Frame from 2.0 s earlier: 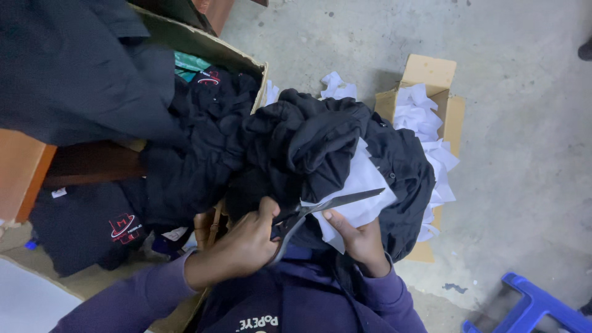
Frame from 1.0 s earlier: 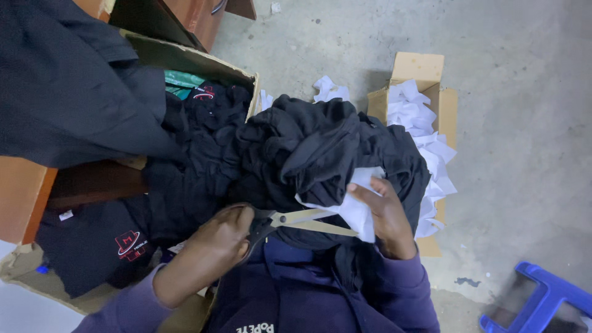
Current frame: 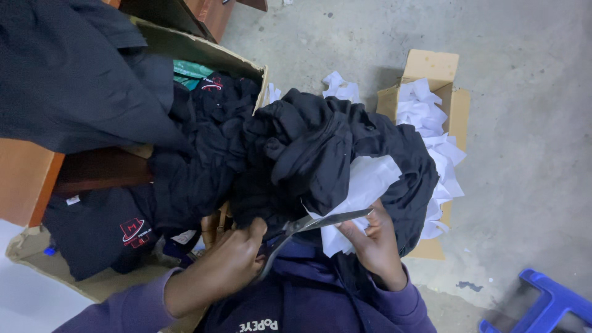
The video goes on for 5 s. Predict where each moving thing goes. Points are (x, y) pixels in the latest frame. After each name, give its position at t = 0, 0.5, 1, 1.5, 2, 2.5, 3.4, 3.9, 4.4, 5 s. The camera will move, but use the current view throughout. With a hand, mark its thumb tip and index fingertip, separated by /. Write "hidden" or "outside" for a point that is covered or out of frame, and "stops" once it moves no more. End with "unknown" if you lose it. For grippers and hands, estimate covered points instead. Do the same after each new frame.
black-handled scissors: (294, 227) (300, 225) (287, 223) (276, 224) (291, 224) (295, 217) (248, 134) (264, 133) (225, 94) (243, 60)
black embroidered polo shirt: (307, 153) (296, 153) (301, 153) (301, 157) (300, 158) (296, 157) (294, 148) (298, 149) (282, 132) (299, 128)
white embroidery backing sheet: (356, 199) (345, 205) (356, 217) (367, 207) (358, 218) (328, 226) (306, 209) (328, 242) (463, 179) hidden
left hand: (263, 263)/(259, 242) (267, 262)/(266, 239) (246, 243)/(252, 230) (250, 257)/(251, 237) (267, 255)/(259, 243) (267, 250)/(263, 230) (258, 177)/(241, 154) (273, 169)/(267, 156) (243, 128)/(251, 125) (280, 113)/(280, 102)
right hand: (340, 224)/(337, 219) (319, 233)/(321, 239) (378, 198)/(352, 191) (364, 208)/(359, 198) (351, 225)/(348, 209) (324, 233)/(325, 210) (306, 210)/(302, 197) (344, 240)/(332, 235) (479, 171)/(474, 170) (421, 131)/(427, 110)

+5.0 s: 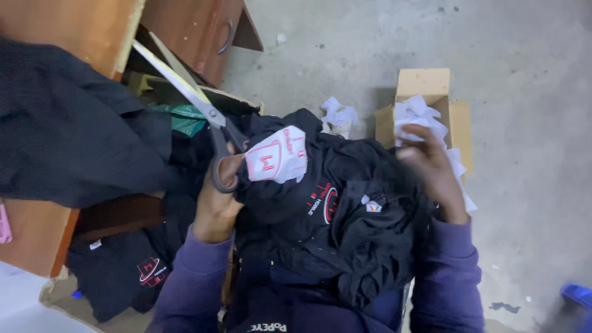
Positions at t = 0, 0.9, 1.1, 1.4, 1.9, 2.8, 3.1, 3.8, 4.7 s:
black-handled scissors: (215, 116) (187, 149) (132, 124) (117, 126) (152, 184) (320, 189) (290, 180) (264, 169) (275, 165)
black embroidered polo shirt: (276, 166) (191, 129) (168, 131) (199, 151) (182, 211) (176, 245) stops
black embroidered polo shirt: (361, 208) (361, 208) (361, 208) (361, 208) (361, 208) (321, 217) (337, 212) (329, 206) (310, 236)
white embroidery backing sheet: hidden hidden hidden hidden hidden hidden hidden (323, 237) (342, 179)
left hand: (253, 156)/(254, 145) (220, 146)/(197, 144) (199, 145)/(173, 136) (186, 162)/(157, 145) (178, 232)/(155, 203) (325, 222)/(309, 202) (325, 218)/(315, 190) (299, 216)/(284, 195) (296, 191)/(280, 177)
right hand: (397, 155)/(401, 133) (173, 118)/(190, 114) (185, 164)/(197, 75) (265, 148)/(262, 142) (188, 220)/(183, 190) (394, 213)/(389, 206) (402, 200)/(411, 195) (296, 233)/(294, 232) (402, 178)/(397, 180)

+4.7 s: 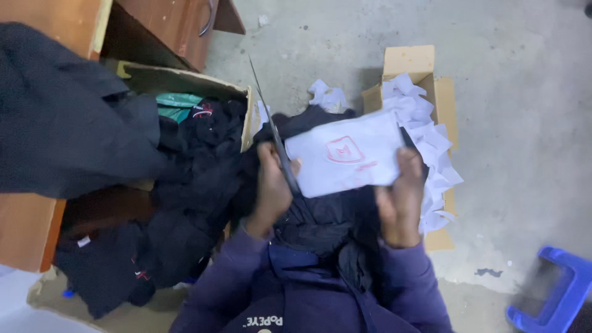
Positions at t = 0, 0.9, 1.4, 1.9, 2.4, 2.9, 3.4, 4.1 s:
black-handled scissors: (278, 143) (269, 148) (283, 153) (282, 141) (306, 134) (302, 172) (309, 224) (320, 210)
black embroidered polo shirt: (324, 203) (307, 221) (305, 210) (297, 192) (293, 178) (287, 161) stops
white embroidery backing sheet: (345, 154) (333, 168) (335, 152) (335, 157) (338, 163) (353, 149) (359, 141) (356, 159)
left hand: (300, 168)/(283, 155) (292, 196)/(281, 181) (314, 194)/(305, 175) (310, 169)/(291, 160) (316, 157)/(307, 151) (302, 207)/(298, 205) (305, 267)/(298, 253) (320, 240)/(309, 224)
right hand: (404, 150)/(399, 152) (342, 209)/(345, 203) (354, 193)/(343, 175) (336, 207)/(333, 202) (336, 192)/(327, 193) (349, 169)/(347, 172) (358, 165)/(351, 160) (347, 194)/(338, 197)

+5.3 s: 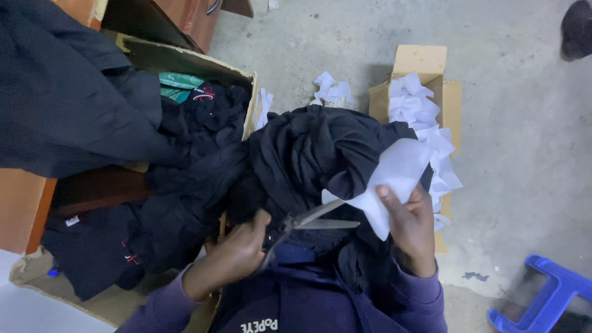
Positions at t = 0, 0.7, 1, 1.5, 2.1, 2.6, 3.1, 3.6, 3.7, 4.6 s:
black-handled scissors: (290, 224) (304, 218) (305, 219) (300, 218) (290, 231) (297, 229) stops
black embroidered polo shirt: (314, 157) (304, 159) (300, 159) (309, 159) (322, 159) (312, 162) (303, 161) (311, 165) (311, 165) (325, 163)
white embroidery backing sheet: (388, 183) (361, 192) (349, 200) (357, 202) (396, 197) (368, 197) (340, 215) (360, 226) (360, 234) (404, 216)
left hand: (266, 250)/(270, 234) (284, 251)/(279, 236) (287, 260)/(280, 240) (281, 249)/(267, 234) (255, 260)/(262, 244) (274, 268)/(267, 244) (286, 266)/(280, 243) (258, 240)/(266, 230) (256, 246)/(265, 233) (280, 262)/(273, 246)
right hand: (381, 191)/(378, 189) (347, 216)/(344, 215) (328, 223)/(328, 219) (344, 217)/(361, 190) (387, 206)/(387, 214) (354, 217)/(356, 219) (329, 238)/(334, 243) (391, 211)/(347, 200) (361, 227)/(352, 214) (402, 215)/(400, 197)

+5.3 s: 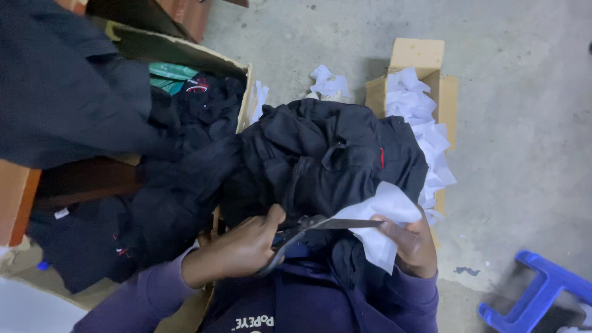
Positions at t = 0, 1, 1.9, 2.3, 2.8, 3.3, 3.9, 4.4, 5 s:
black-handled scissors: (308, 223) (297, 219) (295, 158) (163, 163) (4, 230) (124, 243) (209, 155) (215, 148) (221, 148)
black embroidered polo shirt: (310, 157) (302, 157) (315, 164) (239, 180) (130, 254) (140, 252) stops
white embroidery backing sheet: (381, 220) (329, 228) (310, 234) (376, 210) (394, 198) (401, 198) (472, 190) hidden hidden
left hand: (278, 259)/(277, 238) (264, 255)/(265, 237) (309, 191)/(289, 163) (194, 199)/(190, 174) (6, 269)/outside (122, 276)/(102, 273) (205, 170)/(198, 171) (228, 174)/(209, 169) (225, 174)/(216, 165)
right hand: (378, 223)/(378, 223) (328, 234)/(327, 219) (311, 236)/(304, 238) (372, 207)/(371, 200) (391, 196)/(392, 190) (400, 195)/(401, 191) (457, 179)/(462, 179) (399, 167)/(410, 160) (388, 161)/(395, 159)

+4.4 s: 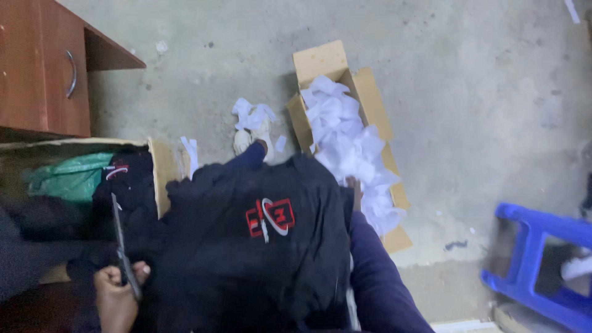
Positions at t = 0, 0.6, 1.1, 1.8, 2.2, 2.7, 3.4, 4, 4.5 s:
black-handled scissors: (121, 252) (141, 239) (133, 231) (129, 286) (159, 266) (132, 285) (64, 266) (187, 260) (136, 288)
black embroidered polo shirt: (259, 236) (259, 236) (259, 236) (243, 282) (251, 261) (240, 265) (220, 268) (182, 277) (217, 255)
white embroidery backing sheet: hidden hidden hidden hidden (210, 307) (231, 315) (185, 296) (254, 249) (236, 248)
left hand: (147, 272)/(121, 277) (153, 266)/(138, 261) (155, 254)/(130, 258) (171, 330)/(158, 308) (191, 314)/(176, 293) outside/(193, 309) (121, 285)/(105, 274) (217, 296)/(189, 282) (177, 322)/(171, 308)
right hand: (337, 183)/(346, 171) (328, 178)/(336, 171) (296, 152)/(329, 153) outside outside outside/(198, 312) outside/(215, 332) (258, 277)/(262, 268) (255, 299)/(273, 283)

